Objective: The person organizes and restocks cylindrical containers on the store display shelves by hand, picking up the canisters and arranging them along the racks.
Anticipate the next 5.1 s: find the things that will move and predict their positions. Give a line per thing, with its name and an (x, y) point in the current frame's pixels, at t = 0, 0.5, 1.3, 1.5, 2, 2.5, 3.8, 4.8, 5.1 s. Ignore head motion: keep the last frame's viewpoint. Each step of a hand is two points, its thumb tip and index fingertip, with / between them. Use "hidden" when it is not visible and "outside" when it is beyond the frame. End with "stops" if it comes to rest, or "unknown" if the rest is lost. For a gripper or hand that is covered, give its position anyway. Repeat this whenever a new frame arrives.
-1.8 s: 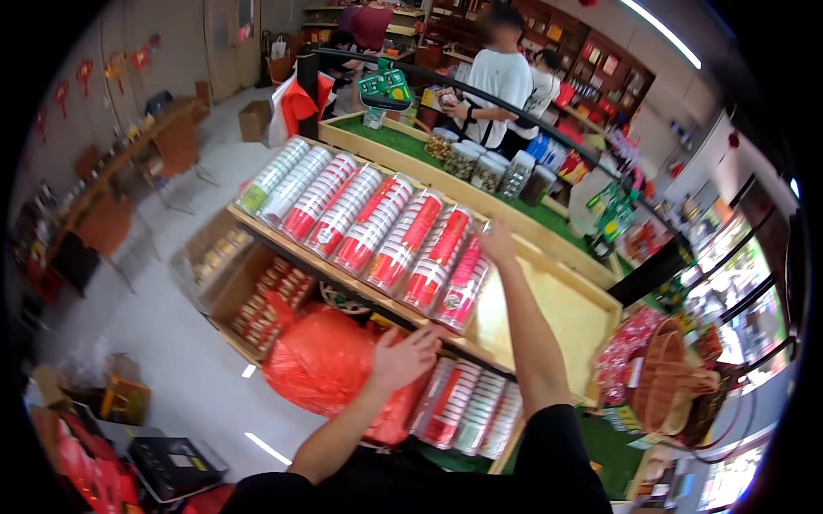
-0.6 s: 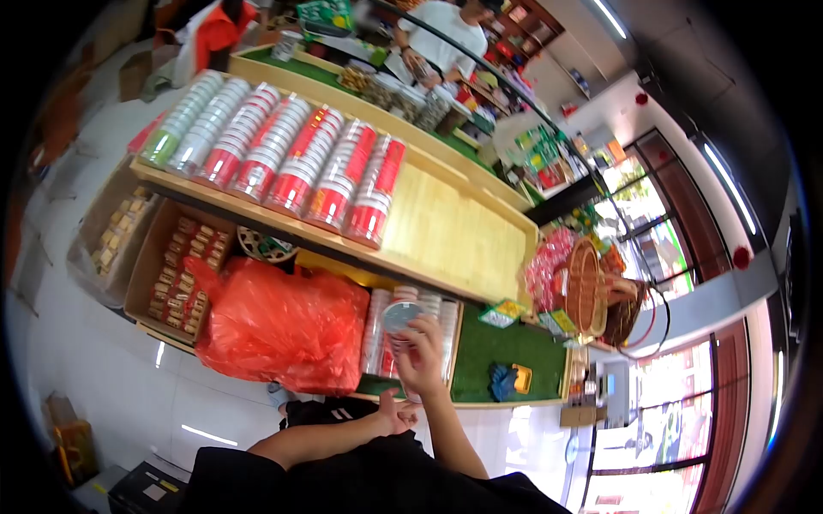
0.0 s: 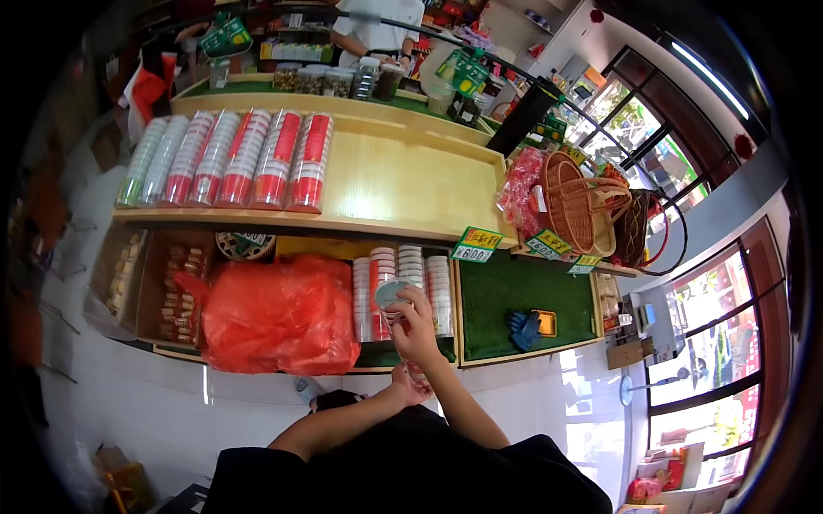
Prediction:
clear canister of cups with pink label: (404, 328) (447, 382) (473, 365) (471, 364) (444, 329) (439, 305) (438, 302) (436, 295) (436, 295)
left hand: (409, 358)/(421, 365) (430, 402)/(439, 405) (457, 387)/(466, 393) (456, 385)/(465, 391) (449, 366)/(452, 373) (445, 347)/(452, 356) (443, 323)/(450, 337) (418, 337)/(420, 342) (413, 338)/(421, 344)
right hand: (399, 321)/(393, 310) (456, 348)/(455, 335) (480, 333)/(493, 320) (475, 334)/(493, 320) (450, 348)/(438, 355) (449, 332)/(442, 336) (443, 329)/(433, 339) (452, 329)/(428, 334) (453, 331)/(432, 339)

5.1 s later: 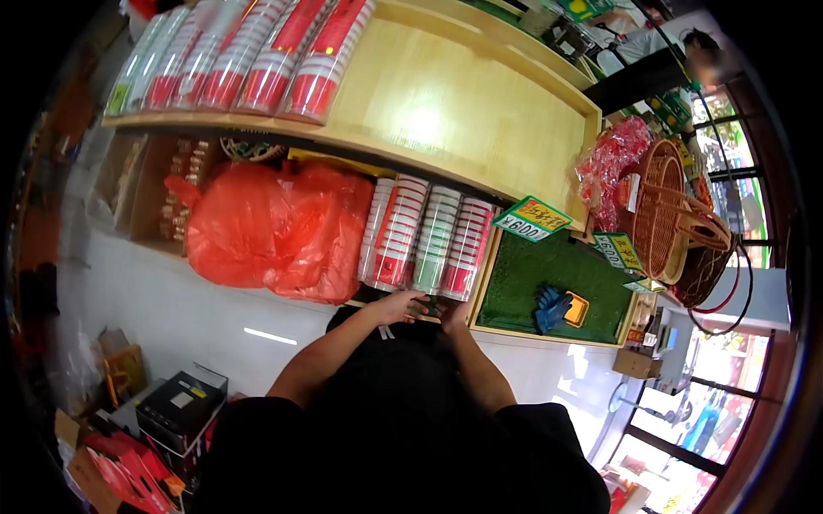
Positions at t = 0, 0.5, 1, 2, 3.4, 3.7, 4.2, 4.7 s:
clear canister of cups with pink label: (467, 249) (467, 249) (467, 249) (461, 272) (467, 254) stops
left hand: (422, 292)/(429, 300) (420, 299)/(423, 306) (420, 292)/(424, 298) (411, 288)/(413, 297) (420, 289)/(421, 295) (438, 290)/(431, 297) (451, 285)/(450, 295) (458, 282)/(453, 291)
right hand: (473, 291)/(449, 288) (471, 289)/(455, 295) (483, 261)/(490, 252) (457, 197)/(465, 183) (473, 332)/(476, 325) (475, 300)/(478, 289) (463, 293)/(465, 284) (480, 292)/(467, 292)

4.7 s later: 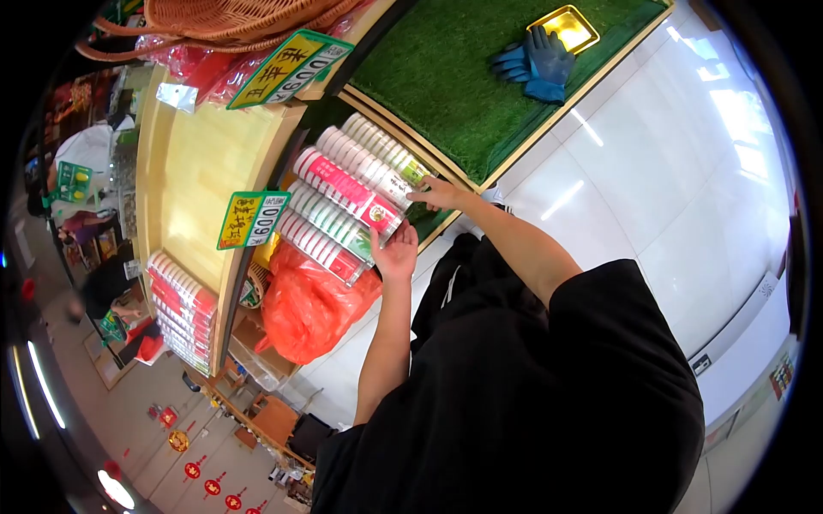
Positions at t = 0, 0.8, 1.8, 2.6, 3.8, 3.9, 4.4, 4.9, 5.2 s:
clear canister of cups with red label: (183, 283) (183, 283) (183, 283) (183, 283) (188, 275) (189, 273) (193, 271) (186, 279) (179, 305)
left hand: (370, 226)/(393, 220) (389, 230)/(406, 225) (393, 293)/(412, 287) (237, 483)/(227, 478) (149, 279)/(142, 273) (153, 274)/(144, 270) (155, 259)/(142, 258) (142, 282)/(128, 287) (144, 340)/(128, 353)
right hand: (406, 195)/(419, 190) (433, 207)/(440, 206) (413, 208)/(412, 218) (319, 291)/(317, 286) (193, 301)/(210, 292) (193, 300)/(210, 292) (213, 325)/(203, 300) (216, 328)/(201, 299) (223, 336)/(196, 307)

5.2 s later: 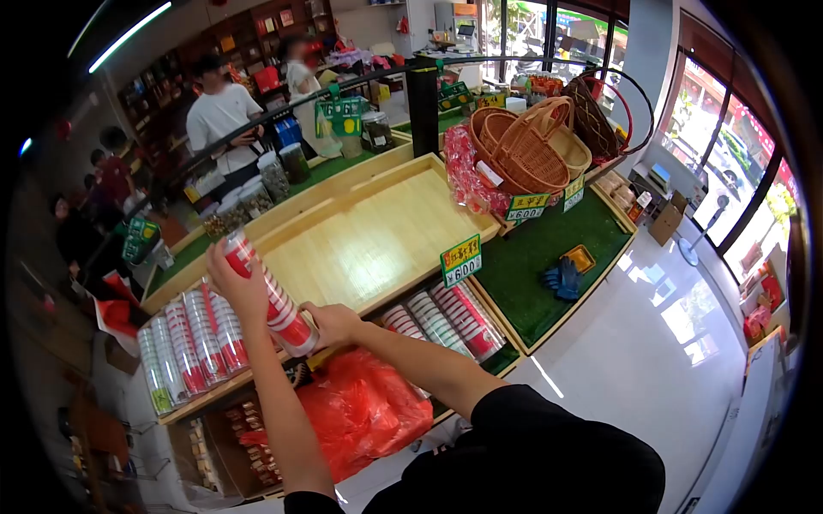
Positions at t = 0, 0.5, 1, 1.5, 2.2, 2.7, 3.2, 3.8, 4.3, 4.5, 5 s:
clear canister of cups with red label: (270, 296) (426, 395) (408, 404) (395, 380) (387, 368) stops
left hand: (251, 257)/(221, 238) (406, 360)/(383, 338) (403, 374)/(384, 359) (431, 413)/(417, 398) (435, 415)/(433, 413) (398, 425)/(404, 413) (297, 340)/(298, 334) (301, 316)/(293, 320) stops
right hand: (310, 356)/(303, 308) (470, 445)/(457, 401) (447, 444)/(445, 403) (433, 411)/(434, 394) (459, 406)/(455, 405) (481, 384)/(480, 386) (498, 258)/(496, 255) (424, 215)/(419, 212) (364, 283)/(366, 284) stops

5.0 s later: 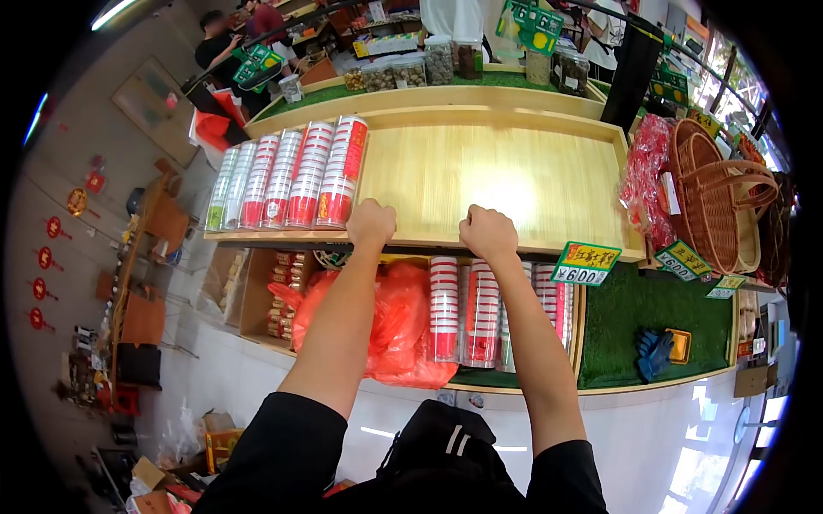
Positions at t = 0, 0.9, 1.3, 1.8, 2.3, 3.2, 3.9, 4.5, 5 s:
clear canister of cups with red label: (341, 172) (341, 172) (341, 172) (341, 172) (341, 172) (366, 169) (448, 164) stops
left hand: (385, 208)/(376, 212) (384, 210)/(377, 212) (384, 209)/(376, 209) (385, 211)/(376, 212) (384, 210)/(376, 210) (371, 177)/(345, 154) (457, 181)/(421, 158) (460, 192)/(423, 163) (462, 203)/(423, 173)
right hand: (470, 220)/(477, 223) (476, 216)/(479, 218) (474, 216)/(480, 220) (472, 209)/(478, 218) (472, 208)/(477, 218) (475, 211)/(478, 216) (445, 235)/(469, 186) (452, 232)/(470, 184) (457, 226)/(470, 182)

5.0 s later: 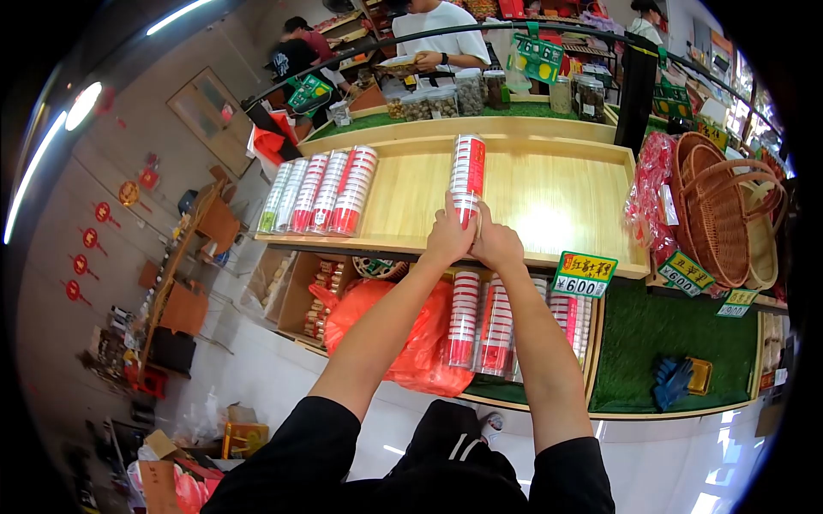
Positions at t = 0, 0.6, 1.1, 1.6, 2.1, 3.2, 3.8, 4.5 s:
clear canister of cups with red label: (467, 186) (465, 184) (465, 186) (459, 186) (463, 238) (467, 308) (474, 318) (476, 319)
left hand: (475, 219)/(444, 193) (475, 225)/(445, 195) (470, 236)/(444, 207) (466, 246)/(443, 210) (423, 301)/(425, 268) (462, 331)/(453, 310) (459, 341)/(452, 332) (437, 291)/(440, 296)
right hand: (470, 238)/(483, 201) (467, 241)/(478, 193) (468, 245)/(492, 200) (465, 246)/(484, 196) (435, 318)/(466, 287) (447, 344)/(485, 314) (472, 378)/(488, 350) unknown

